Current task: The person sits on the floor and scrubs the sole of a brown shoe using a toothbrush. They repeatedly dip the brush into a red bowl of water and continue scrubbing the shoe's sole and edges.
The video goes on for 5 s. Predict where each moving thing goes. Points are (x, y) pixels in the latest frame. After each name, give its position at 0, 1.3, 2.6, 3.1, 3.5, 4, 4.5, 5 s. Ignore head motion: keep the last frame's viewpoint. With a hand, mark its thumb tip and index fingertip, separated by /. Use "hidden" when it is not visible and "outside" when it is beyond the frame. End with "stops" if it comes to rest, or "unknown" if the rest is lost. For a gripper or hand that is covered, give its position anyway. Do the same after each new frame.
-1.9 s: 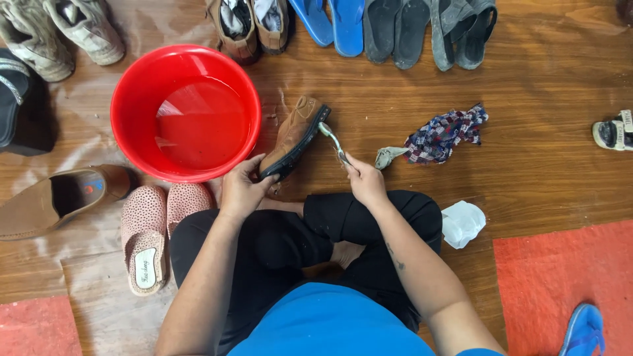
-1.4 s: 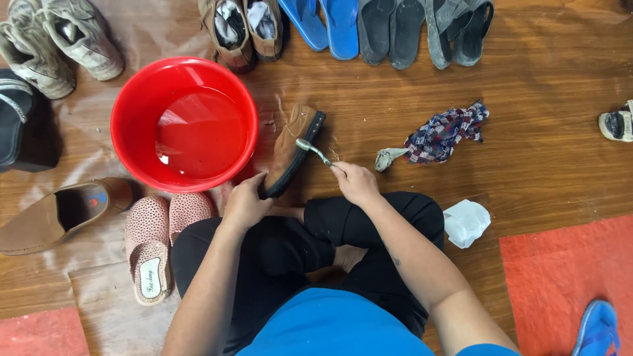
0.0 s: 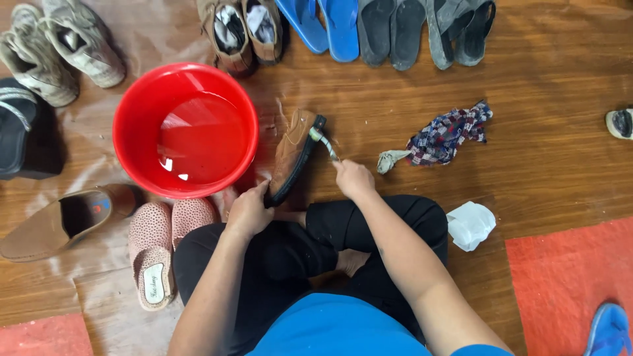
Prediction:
brown loafer with black sole: (295, 156) (311, 138) (286, 156) (283, 164) (286, 173) (281, 176) (266, 171) (262, 169)
green and white toothbrush: (327, 146) (351, 124) (309, 183) (315, 184) (299, 199) (317, 174) (287, 190) (287, 182)
left hand: (271, 211)/(267, 183) (318, 165)/(304, 122) (300, 185)/(263, 150) (296, 190)/(244, 149) (291, 205)/(246, 167) (290, 203)/(233, 170) (284, 195)/(223, 179) (278, 192)/(218, 179)
right hand: (334, 161)/(340, 172) (354, 144)/(348, 157) (327, 199)/(327, 195) (332, 200)/(325, 205) (318, 209)/(318, 218) (331, 191)/(330, 206) (308, 207)/(312, 218) (305, 198)/(307, 211)

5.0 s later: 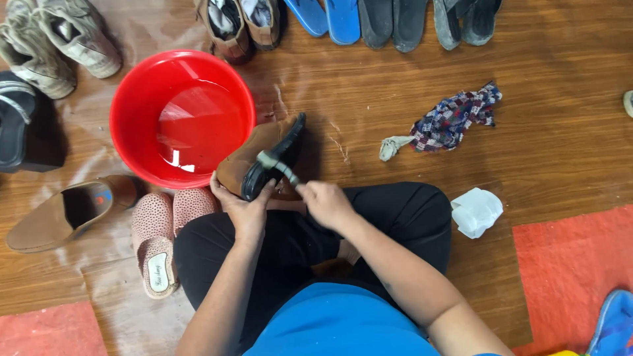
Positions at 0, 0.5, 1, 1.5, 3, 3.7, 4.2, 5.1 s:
brown loafer with black sole: (259, 158) (259, 163) (261, 162) (262, 157) (38, 305) (55, 296) stops
brown loafer with black sole: (71, 213) (71, 213) (71, 213) (71, 213) (71, 213) (83, 210) outside (305, 146)
green and white toothbrush: (284, 170) (301, 154) (314, 139) (326, 135) (373, 121) (361, 121) (355, 126) (396, 121)
left hand: (274, 181)/(213, 168) (276, 182)/(215, 169) (272, 181)/(211, 170) (275, 180)/(213, 168) (133, 282)/(89, 272) (156, 197)/(132, 191) outside (255, 140)/(278, 143)
right hand: (303, 187)/(306, 200) (311, 172)/(315, 188) (321, 153)/(324, 168) (334, 150)/(339, 165) (373, 139)/(362, 152) (364, 143)/(360, 152) (359, 144)/(355, 153) (387, 142)/(371, 147)

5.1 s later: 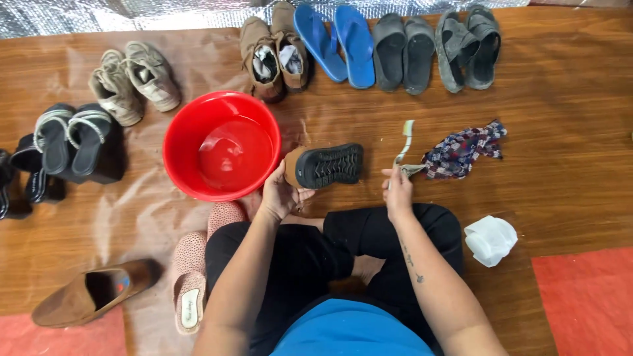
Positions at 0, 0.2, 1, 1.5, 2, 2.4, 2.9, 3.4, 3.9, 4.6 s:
brown loafer with black sole: (323, 166) (319, 171) (319, 171) (320, 170) (323, 172) (304, 178) (302, 162) (303, 163) (305, 166) (308, 166)
green and white toothbrush: (405, 148) (364, 145) (261, 161) (253, 158) (258, 165) (280, 133) (342, 166) (313, 182) (310, 178) (304, 176)
left hand: (281, 158)/(300, 162) (280, 169)/(296, 172) (273, 165)/(283, 178) (273, 166)/(281, 182) (272, 175)/(281, 181) (274, 167)/(285, 178) (263, 154)/(274, 164) (261, 157)/(274, 170) (268, 154)/(278, 167) (269, 157)/(280, 168)
right hand: (397, 166)/(383, 172) (371, 165)/(371, 161) (273, 159)/(276, 159) (268, 157)/(271, 157) (274, 171)/(275, 169) (303, 151)/(297, 142) (354, 189)/(347, 186) (329, 197)/(324, 192) (324, 198)/(321, 186) (319, 196)/(311, 178)

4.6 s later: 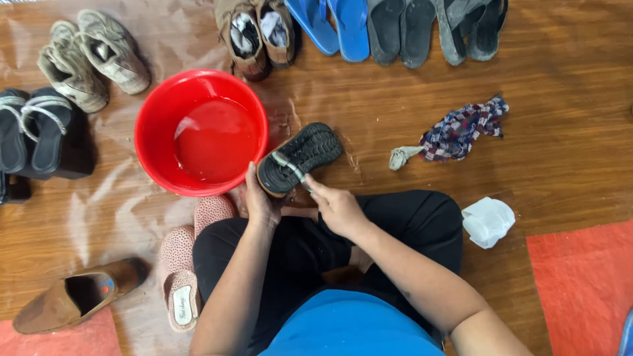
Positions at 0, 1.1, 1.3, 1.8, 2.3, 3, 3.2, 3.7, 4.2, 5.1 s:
brown loafer with black sole: (299, 158) (301, 159) (298, 161) (306, 169) (300, 167) (299, 158) (299, 159) (300, 156) (297, 156) (296, 153)
green and white toothbrush: (295, 171) (289, 179) (321, 155) (310, 178) (305, 181) (305, 162) (328, 149) (288, 178) (334, 160) (292, 185)
left hand: (255, 153)/(268, 162) (258, 148)/(269, 157) (254, 154)/(261, 164) (277, 159)/(279, 167) (266, 152)/(272, 160) (256, 157)/(271, 165) (256, 158)/(270, 165) (256, 160)/(273, 164) (253, 158)/(270, 163) (249, 155)/(267, 161)
right hand: (313, 193)/(303, 173) (314, 200)/(303, 184) (339, 182)/(329, 163) (333, 201)/(322, 182) (331, 204)/(319, 190) (325, 187)/(314, 170) (344, 175)/(332, 154) (315, 198)/(301, 182) (347, 186)/(338, 169) (315, 206)/(305, 192)

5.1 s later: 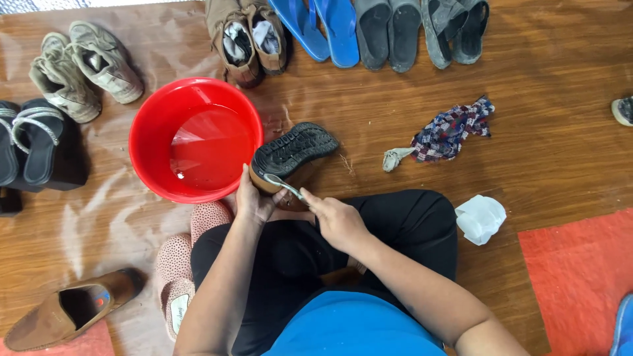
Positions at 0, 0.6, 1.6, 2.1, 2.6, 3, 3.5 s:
green and white toothbrush: (290, 188) (308, 169) (299, 174) (286, 191) (313, 158) (305, 161) (294, 162)
right hand: (313, 208)/(303, 195) (329, 194)/(320, 177) (322, 196)/(315, 193) (312, 208)/(300, 196) (332, 186)/(323, 168) (327, 187)/(315, 168) (319, 190)/(305, 169)

